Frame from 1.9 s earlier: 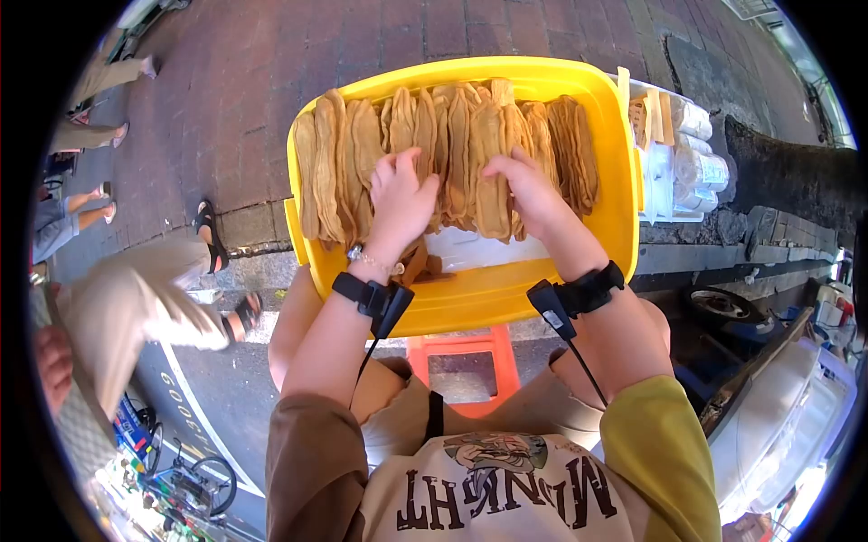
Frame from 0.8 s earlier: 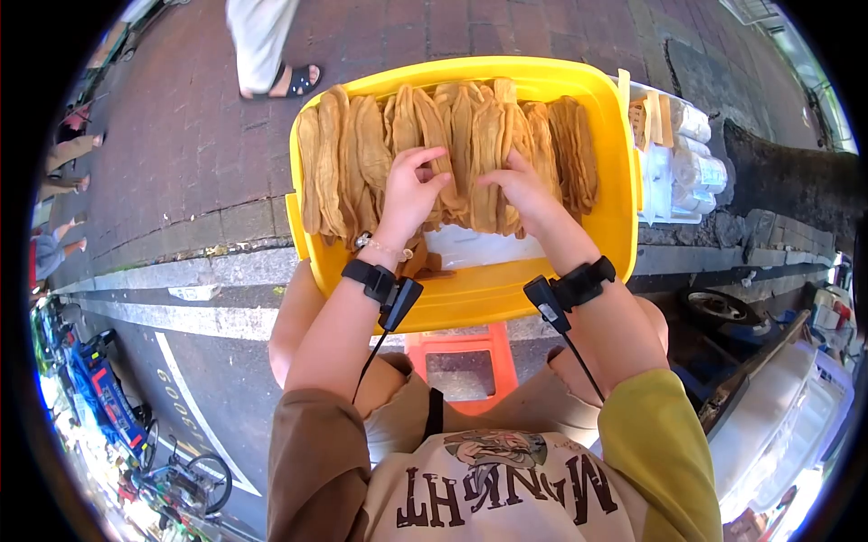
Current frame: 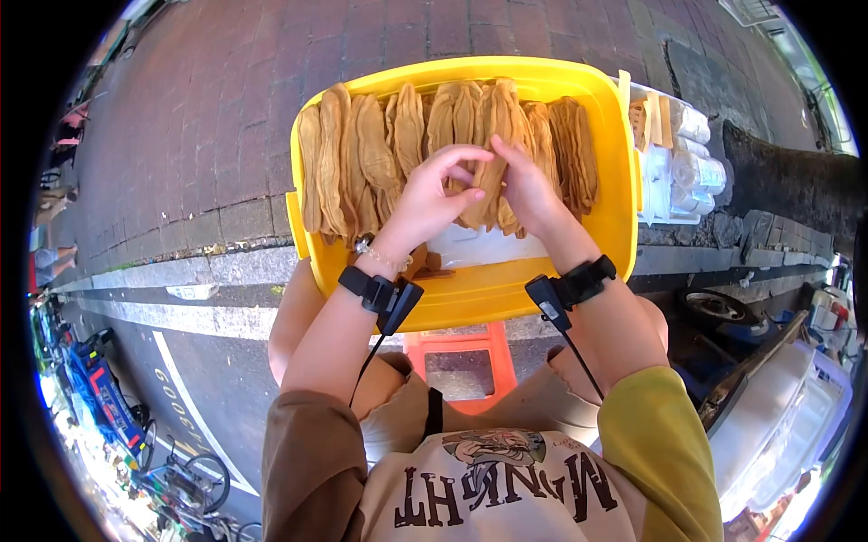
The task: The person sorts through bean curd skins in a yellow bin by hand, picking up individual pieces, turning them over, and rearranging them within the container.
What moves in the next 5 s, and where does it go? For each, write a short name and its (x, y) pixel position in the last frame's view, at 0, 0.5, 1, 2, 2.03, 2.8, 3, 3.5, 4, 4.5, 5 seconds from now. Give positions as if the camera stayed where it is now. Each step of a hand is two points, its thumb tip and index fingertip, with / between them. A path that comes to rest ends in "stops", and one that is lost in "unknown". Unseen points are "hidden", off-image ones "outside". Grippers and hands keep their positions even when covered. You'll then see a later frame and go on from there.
small stack of bean curd skins: (494, 160) (508, 163) (504, 163) (512, 160) (512, 158) (504, 154) (523, 156) (528, 162) (515, 157) (559, 161) (551, 169)
left hand: (484, 195)/(495, 158) (434, 166)/(410, 144) (432, 167)/(423, 140) (482, 187)/(481, 134) (483, 191)/(485, 140) (486, 182)/(472, 135) (462, 180)/(447, 150) (456, 177)/(453, 147) (492, 198)/(489, 145) (485, 183)/(464, 136) (465, 188)/(448, 151)
right hand: (496, 136)/(482, 138) (514, 130)/(504, 128) (505, 133)/(496, 133) (504, 134)/(494, 134) (504, 135)/(494, 135) (498, 133)/(492, 120) (519, 124)/(508, 117) (505, 140)/(507, 134) (510, 143)/(499, 134) (532, 127)/(537, 122) (551, 150)/(552, 142)

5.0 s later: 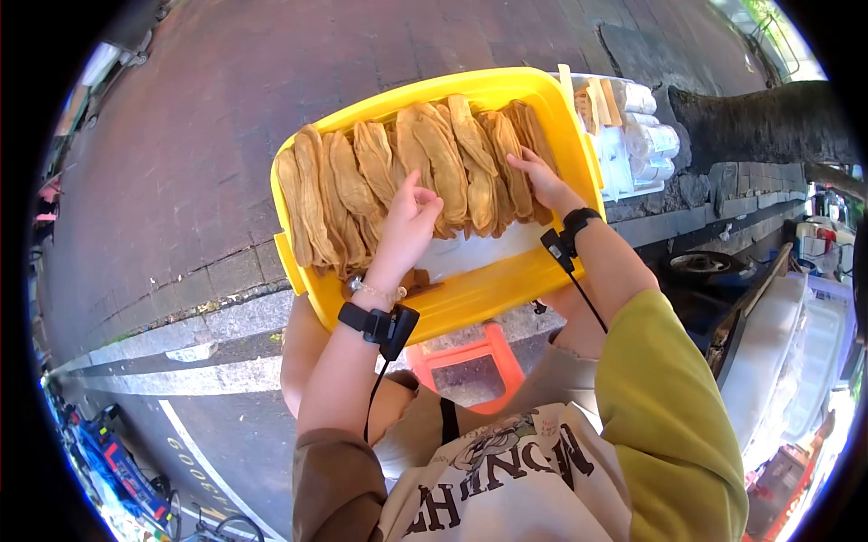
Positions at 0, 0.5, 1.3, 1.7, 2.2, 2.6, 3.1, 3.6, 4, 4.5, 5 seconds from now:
small stack of bean curd skins: (510, 165) (503, 158) (471, 152) stops
flat bean curd skin: hidden hidden (439, 160) (439, 171) (447, 176) (444, 181) (425, 179) (413, 170) stops
left hand: (438, 199)/(416, 170) (443, 203)/(421, 176) (441, 204)/(429, 187) (413, 184)/(398, 168) (319, 202)/(294, 195) (427, 183)/(416, 171) (416, 174)/(415, 162) (325, 212)/(292, 193) (322, 209)/(289, 196) stops
right hand: (508, 152)/(508, 145) (495, 149)/(512, 138) (443, 177)/(453, 152) (438, 183)/(444, 179) (454, 177)/(444, 166) (447, 162)/(435, 156) (426, 154)/(417, 142) (438, 164)/(436, 150) (446, 164)/(443, 149) (429, 185)/(436, 163) (423, 188)/(416, 169)

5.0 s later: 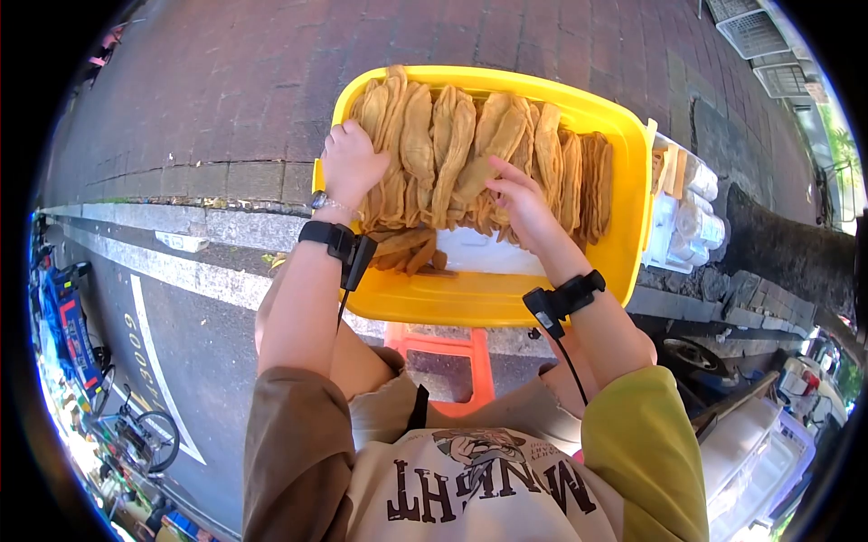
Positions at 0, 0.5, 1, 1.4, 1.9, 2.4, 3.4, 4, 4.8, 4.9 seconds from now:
thick bundle of bean curd skins: (380, 129) (388, 123) (410, 120) (445, 141) (473, 151) (477, 158) (486, 155) (496, 151) (497, 160) (510, 166)
flat bean curd skin: (491, 159) (508, 176) (512, 171) (502, 177) (490, 175) (484, 168) (505, 162) hidden hidden hidden
left hand: (379, 147)/(352, 129) (379, 150)/(354, 125) (414, 131)/(409, 98) (469, 130)/(470, 103) (500, 173)/(474, 121) (452, 109)/(494, 118) (462, 118)/(485, 116) (475, 130)/(497, 120) (467, 134)/(485, 134) (427, 123)/(451, 121)
right hand: (492, 178)/(490, 156) (511, 168)/(525, 170) (518, 159)/(514, 133) (502, 168)/(496, 136) (491, 155)/(488, 147) (489, 160)/(490, 127) (509, 156)/(513, 128) (506, 147)/(523, 117) (502, 155)/(526, 126) (518, 146)/(530, 125)

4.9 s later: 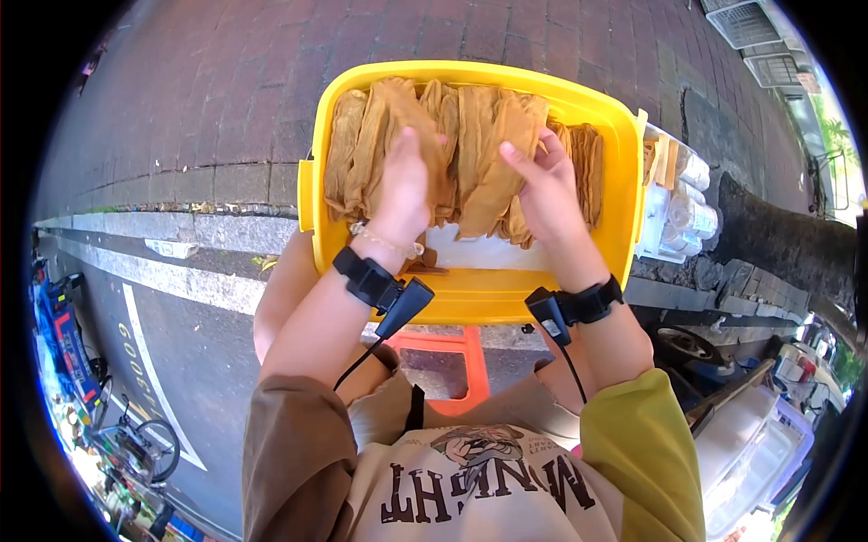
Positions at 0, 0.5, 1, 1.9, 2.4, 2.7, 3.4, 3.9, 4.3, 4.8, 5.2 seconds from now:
thick bundle of bean curd skins: (499, 163) (505, 156) (516, 158) (512, 166) (509, 150) (466, 171) (397, 151) (395, 149) (437, 187) (438, 180) (437, 167)
pointed bean curd skin: hidden hidden hidden hidden hidden hidden (507, 148) (504, 162) (505, 161) (488, 128) (439, 167)
left hand: (413, 121)/(437, 117) (467, 133)/(474, 103) (470, 130)/(476, 124) (499, 165)/(493, 158) (501, 162)/(479, 105) (485, 137)/(485, 116) (399, 82)/(396, 87) (396, 87)/(387, 86) (447, 122)/(447, 125) (428, 125)/(412, 98) (416, 110)/(411, 92)
right hand: (506, 142)/(519, 120) (541, 128)/(502, 114) (538, 132)/(517, 115) (530, 140)/(522, 120) (495, 153)/(516, 120) (469, 189)/(485, 136) (462, 197)/(466, 177) (500, 188)/(519, 164) (502, 178)/(516, 157) (500, 148)/(515, 111) (449, 190)/(459, 146)

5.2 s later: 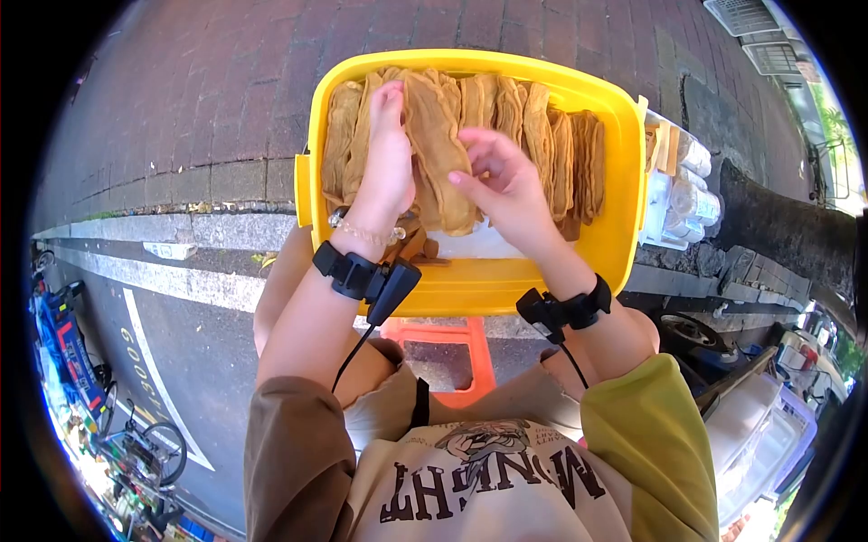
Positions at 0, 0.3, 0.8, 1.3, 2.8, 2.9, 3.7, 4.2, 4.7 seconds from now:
thick bundle of bean curd skins: (437, 156) (434, 146) (452, 136) (440, 159) (435, 170) (442, 183) (446, 173) (444, 169) (477, 172)
square-ended bean curd skin: (537, 142) (537, 142) (537, 142) (537, 142) (536, 143) (555, 141) (467, 141) hidden hidden
left hand: (414, 98)/(408, 80) (416, 97)/(410, 85) (456, 98)/(453, 79) (486, 134)/(475, 108) (468, 137)/(455, 118) (461, 129)/(458, 119) (438, 102)/(443, 78) (476, 116)/(450, 100) (463, 130)/(466, 95)
right hand: (450, 180)/(460, 135) (436, 190)/(474, 131) (459, 194)/(488, 164) (427, 243)/(436, 156) (537, 150)/(547, 133) (559, 138)/(547, 133) (490, 188)/(484, 132) (424, 223)/(483, 144) (491, 188)/(476, 139)

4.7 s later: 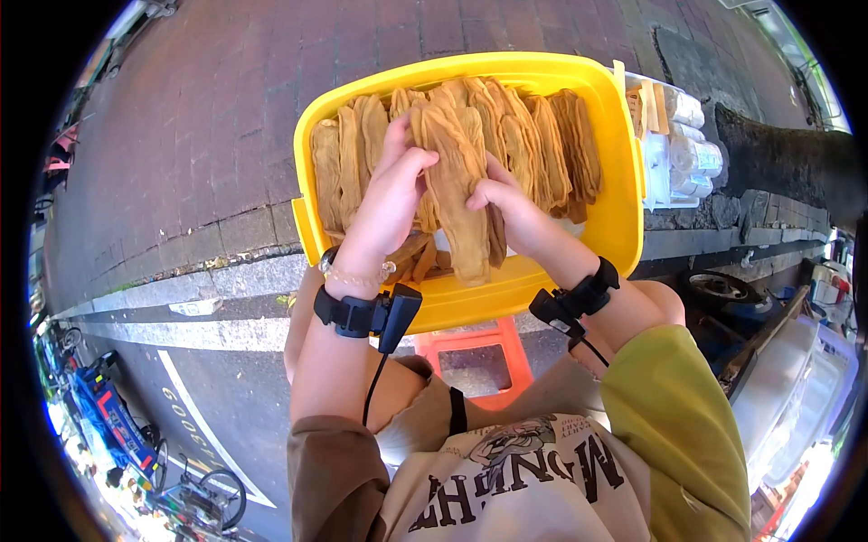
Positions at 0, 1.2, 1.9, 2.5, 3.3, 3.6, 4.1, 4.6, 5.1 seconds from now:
thick bundle of bean curd skins: (456, 183) (454, 178) (449, 187) (439, 176) (538, 149) (596, 139) (568, 143) stops
left hand: (429, 148)/(427, 111) (433, 144)/(416, 110) (446, 138)/(408, 114) (420, 137)/(398, 124) (482, 156)/(458, 121) (475, 154)/(455, 115) (480, 158)/(461, 119) (479, 163)/(458, 124) (483, 175)/(464, 130)
right hand: (473, 196)/(451, 149) (458, 174)/(482, 153) (455, 172)/(450, 149) (450, 229)/(449, 174) (548, 140)/(527, 132) (604, 122)/(588, 121) (572, 132)/(566, 129) (568, 133)/(585, 120) (569, 148)/(574, 127)

